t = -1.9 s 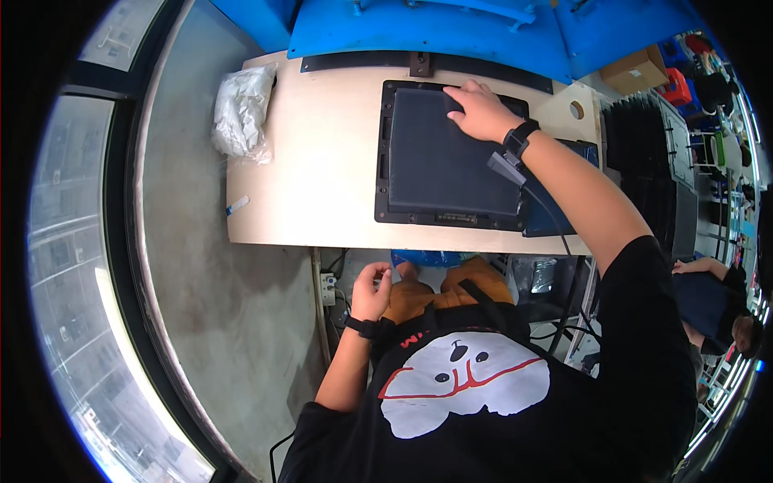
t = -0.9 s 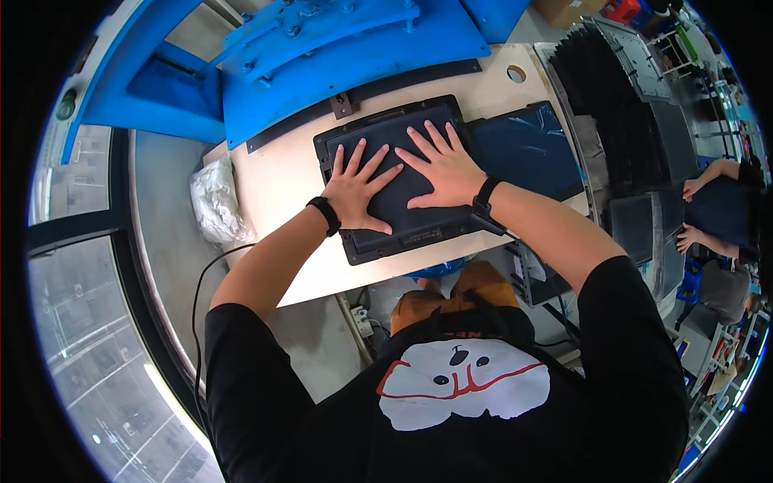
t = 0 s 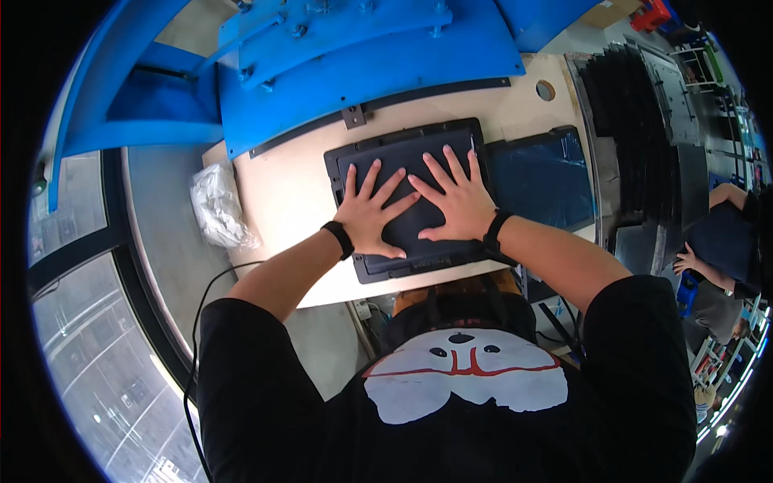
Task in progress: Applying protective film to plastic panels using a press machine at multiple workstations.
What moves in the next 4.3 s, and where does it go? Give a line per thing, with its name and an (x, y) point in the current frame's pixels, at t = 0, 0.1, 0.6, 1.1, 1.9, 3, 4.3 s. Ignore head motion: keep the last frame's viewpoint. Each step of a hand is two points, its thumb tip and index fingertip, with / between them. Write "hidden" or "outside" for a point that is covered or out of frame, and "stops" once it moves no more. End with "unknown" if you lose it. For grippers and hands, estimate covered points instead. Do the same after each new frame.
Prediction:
large dark plastic panel: (411, 199) (407, 198) (411, 201) (413, 200) (417, 200) (348, 238) (294, 212)
left hand: (399, 256)/(416, 194) (399, 253)/(417, 191) (399, 254)/(412, 191) (401, 252)/(413, 190) (354, 332)/(355, 334) (327, 315)/(331, 294) (340, 220)/(325, 229)
right hand: (426, 233)/(415, 178) (427, 231)/(415, 176) (424, 233)/(410, 182) (425, 234)/(412, 181) (446, 256)/(442, 218) (443, 241)/(436, 241) (479, 352)/(474, 353)

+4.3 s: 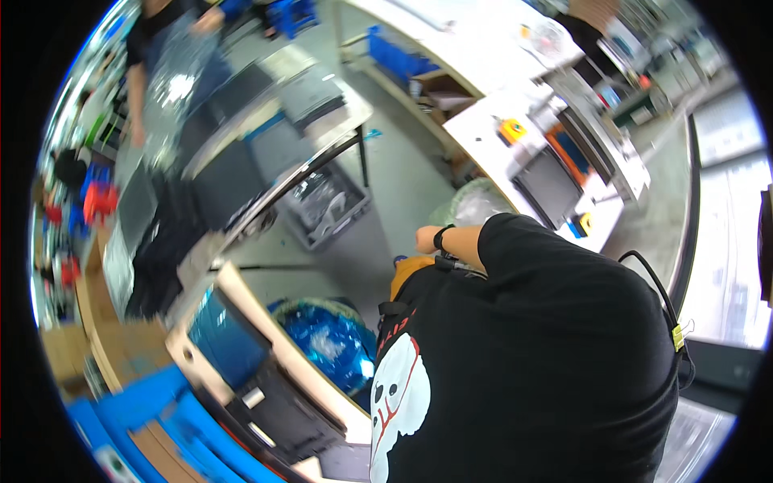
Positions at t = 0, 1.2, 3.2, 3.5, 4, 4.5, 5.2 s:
gray panel with blue tabs: hidden (606, 162) (269, 134) (272, 132) (354, 115) stops
left hand: (343, 431)/(356, 436) (564, 176)/(560, 166) (256, 168)/(241, 169) (258, 169)/(242, 168) (457, 213)/(459, 209) (547, 290)/(553, 283) (572, 304)/(578, 294)
right hand: (420, 248)/(427, 249) (519, 298)/(515, 298) (444, 218)/(446, 218) (472, 228)/(474, 229) (560, 285)/(558, 292) (558, 308)/(556, 309) (579, 296)/(574, 292)

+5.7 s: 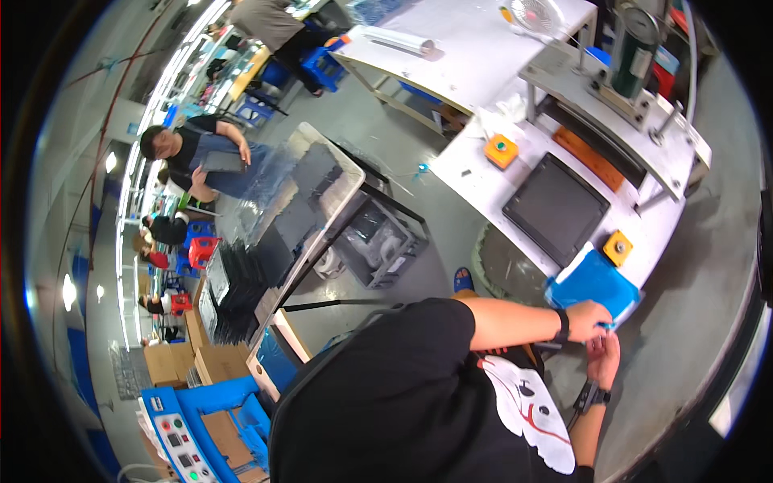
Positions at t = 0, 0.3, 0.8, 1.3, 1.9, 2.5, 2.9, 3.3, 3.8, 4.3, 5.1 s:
blue protective film sheet: (594, 287) (620, 290) (629, 301) (625, 305) (577, 203) (466, 216) (404, 214) (404, 229) (420, 229) (427, 185) (543, 182)
clear film backing sheet: hidden hidden hidden hidden hidden hidden hidden (438, 258) (483, 284) (498, 258) hidden
left hand: (601, 334)/(606, 325) (591, 314)/(592, 310) (592, 324)/(596, 317) (583, 262)/(579, 261) (518, 169)/(514, 166) (454, 259)/(455, 251) (430, 259)/(437, 245) (411, 234)/(414, 238) (378, 215)/(378, 218) (397, 203)/(401, 208) (479, 200)/(483, 203)
right hand: (610, 335)/(607, 329) (601, 323)/(596, 317) (600, 327)/(595, 320) (590, 327)/(594, 327) (572, 305)/(588, 289) (466, 250)/(456, 247) (433, 264)/(433, 260) (449, 275)/(447, 273) (515, 294)/(512, 293) (475, 263)/(459, 261) (605, 238)/(594, 231)

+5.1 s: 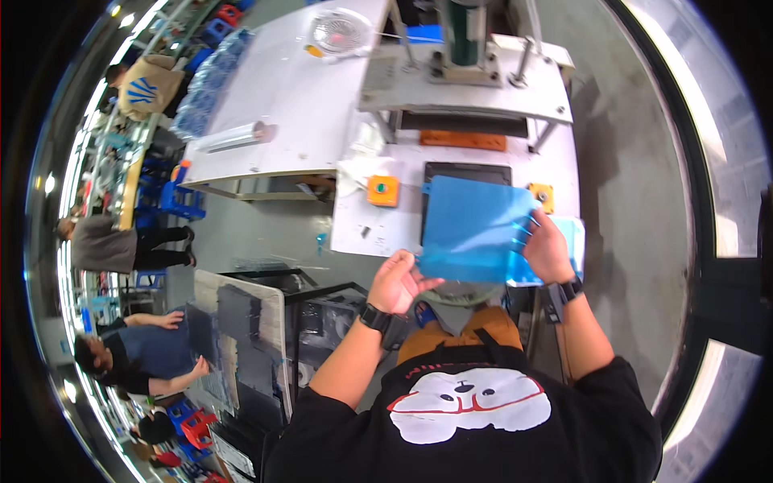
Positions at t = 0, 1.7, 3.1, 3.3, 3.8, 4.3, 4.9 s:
blue protective film sheet: (476, 231) (472, 204) (469, 206) (469, 203) (466, 206) (470, 206) (474, 206)
left hand: (411, 256)/(416, 257) (429, 233)/(427, 230) (419, 246)/(417, 243) (411, 290)/(408, 290) (399, 355)/(398, 356) (402, 350)/(401, 352) (402, 346)/(401, 347)
right hand: (539, 210)/(526, 210) (517, 185)/(514, 181) (517, 213)/(517, 209) (514, 238)/(513, 236) (514, 236)/(515, 235) (522, 189)/(520, 185) (527, 181)/(528, 180)

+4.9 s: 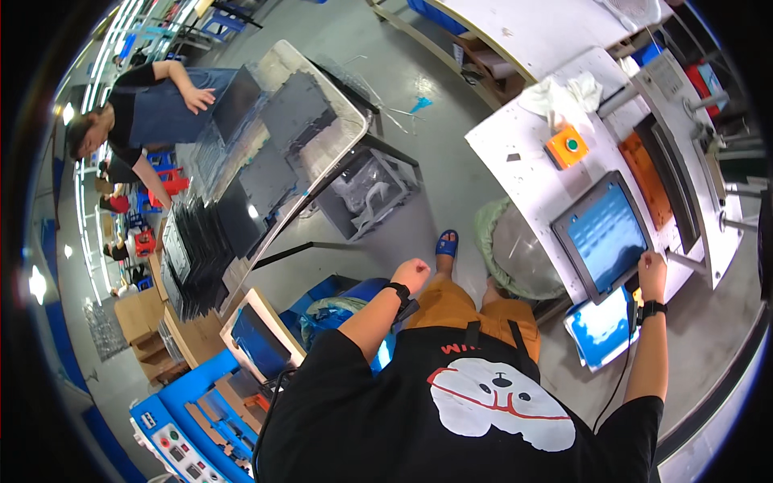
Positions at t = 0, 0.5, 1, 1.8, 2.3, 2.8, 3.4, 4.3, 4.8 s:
blue protective film sheet: (608, 235) (619, 217) (619, 217) (619, 217) (619, 217) (619, 217) (619, 217) hidden hidden
gray ribbed plastic panel: (297, 111) (300, 103) (258, 114) (535, 217) (646, 300) (630, 282) (608, 245) (602, 235) (605, 233)
left hand: (428, 267)/(425, 266) (320, 122)/(313, 117) (243, 108)/(246, 109) (472, 147)/(487, 155) (603, 341)/(636, 324) (599, 267)/(606, 250) (572, 223)/(577, 210) (567, 216)/(565, 208) (574, 241)/(613, 224)
right hand: (645, 259)/(646, 260) (618, 267)/(617, 267) (562, 248)/(564, 246) (599, 251)/(593, 229) (658, 314)/(653, 300) (641, 315)/(641, 303) (617, 266)/(628, 265) (613, 258)/(627, 254) (596, 248)/(622, 229)

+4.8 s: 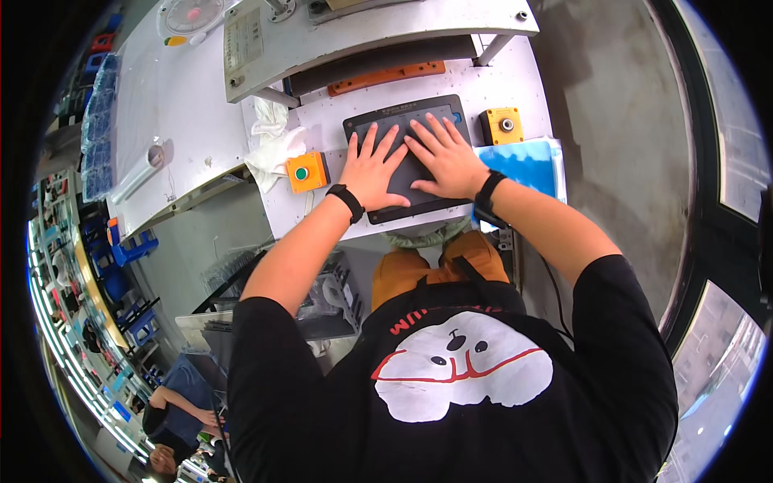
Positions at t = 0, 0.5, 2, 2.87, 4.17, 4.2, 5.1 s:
blue protective film sheet: hidden hidden hidden hidden (408, 126) (409, 122) (383, 43)
gray ribbed plastic panel: (408, 161) (410, 160) (419, 149) (419, 152) (412, 127) (413, 123) (389, 42)
left hand: (403, 197)/(406, 143) (403, 203)/(411, 143) (417, 208)/(410, 181) (392, 175)/(388, 173) (367, 170)/(377, 157) (364, 177)/(372, 163) (410, 321)/(412, 321)
right hand: (419, 178)/(413, 137) (406, 181)/(413, 135) (444, 231)/(439, 191) (453, 210)/(446, 184) (422, 163)/(393, 138) (423, 155)/(395, 129) (396, 60)/(403, 38)

